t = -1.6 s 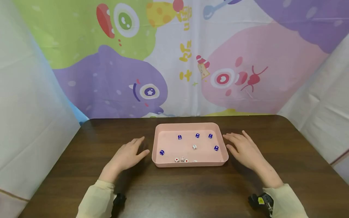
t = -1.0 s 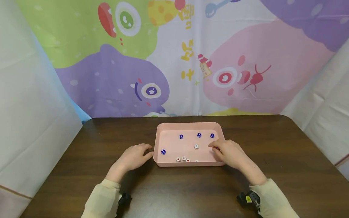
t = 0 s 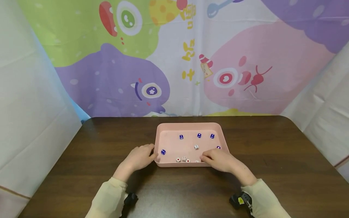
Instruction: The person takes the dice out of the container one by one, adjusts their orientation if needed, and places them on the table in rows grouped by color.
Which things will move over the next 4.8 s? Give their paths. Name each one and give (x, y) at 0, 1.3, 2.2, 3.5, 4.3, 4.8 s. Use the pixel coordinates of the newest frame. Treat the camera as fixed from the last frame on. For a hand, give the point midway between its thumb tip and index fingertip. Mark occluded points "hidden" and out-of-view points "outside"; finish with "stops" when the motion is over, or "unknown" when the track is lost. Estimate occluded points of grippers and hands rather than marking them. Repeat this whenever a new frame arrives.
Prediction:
white die: (197, 162) hidden hidden (192, 151) (186, 158) (179, 164)
right hand: (200, 158) (191, 156) (189, 157) (189, 150) (182, 156) (175, 162)

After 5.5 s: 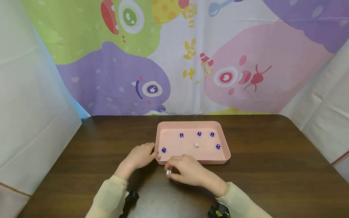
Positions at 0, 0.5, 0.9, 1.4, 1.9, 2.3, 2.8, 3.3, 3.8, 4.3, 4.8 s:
white die: (168, 173) (167, 178) (167, 181) (164, 182) stops
right hand: (165, 170) (165, 176) (165, 179) (163, 181) (162, 182) (162, 182) (164, 179) (168, 170) (176, 155) (183, 148) (185, 150)

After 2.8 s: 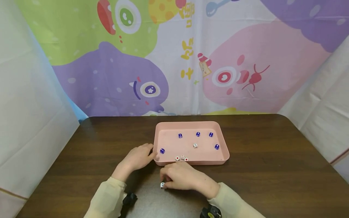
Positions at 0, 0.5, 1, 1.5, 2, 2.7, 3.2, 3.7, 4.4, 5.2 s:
right hand: (162, 180) (166, 171) (175, 156) (181, 148) (183, 150) (182, 155) (183, 155) (184, 155) (183, 153) (179, 152)

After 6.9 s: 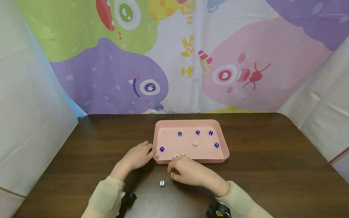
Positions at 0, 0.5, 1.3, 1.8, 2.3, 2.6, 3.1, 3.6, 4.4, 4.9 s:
white die: (173, 175) (171, 181) stops
right hand: (169, 171) (168, 178) (168, 180) (169, 178) (172, 169) (174, 162) (181, 151) (185, 146) (189, 141) (191, 142)

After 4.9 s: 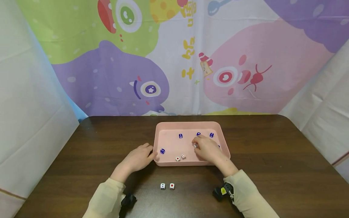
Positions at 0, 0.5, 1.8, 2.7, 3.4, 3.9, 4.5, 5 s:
white die: (195, 146) (195, 148) (193, 148) (186, 154) (183, 162) (181, 173) (181, 181) (181, 185)
right hand: (191, 144) (192, 146) (189, 146) (183, 151) (180, 159) (178, 169) (180, 178) (180, 181)

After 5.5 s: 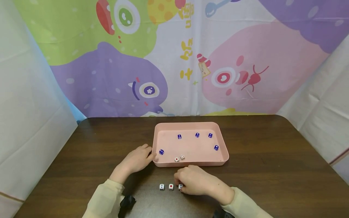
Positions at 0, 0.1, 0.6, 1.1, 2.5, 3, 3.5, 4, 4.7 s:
right hand: (179, 183) (179, 183) (178, 182) (178, 177) (179, 152) stops

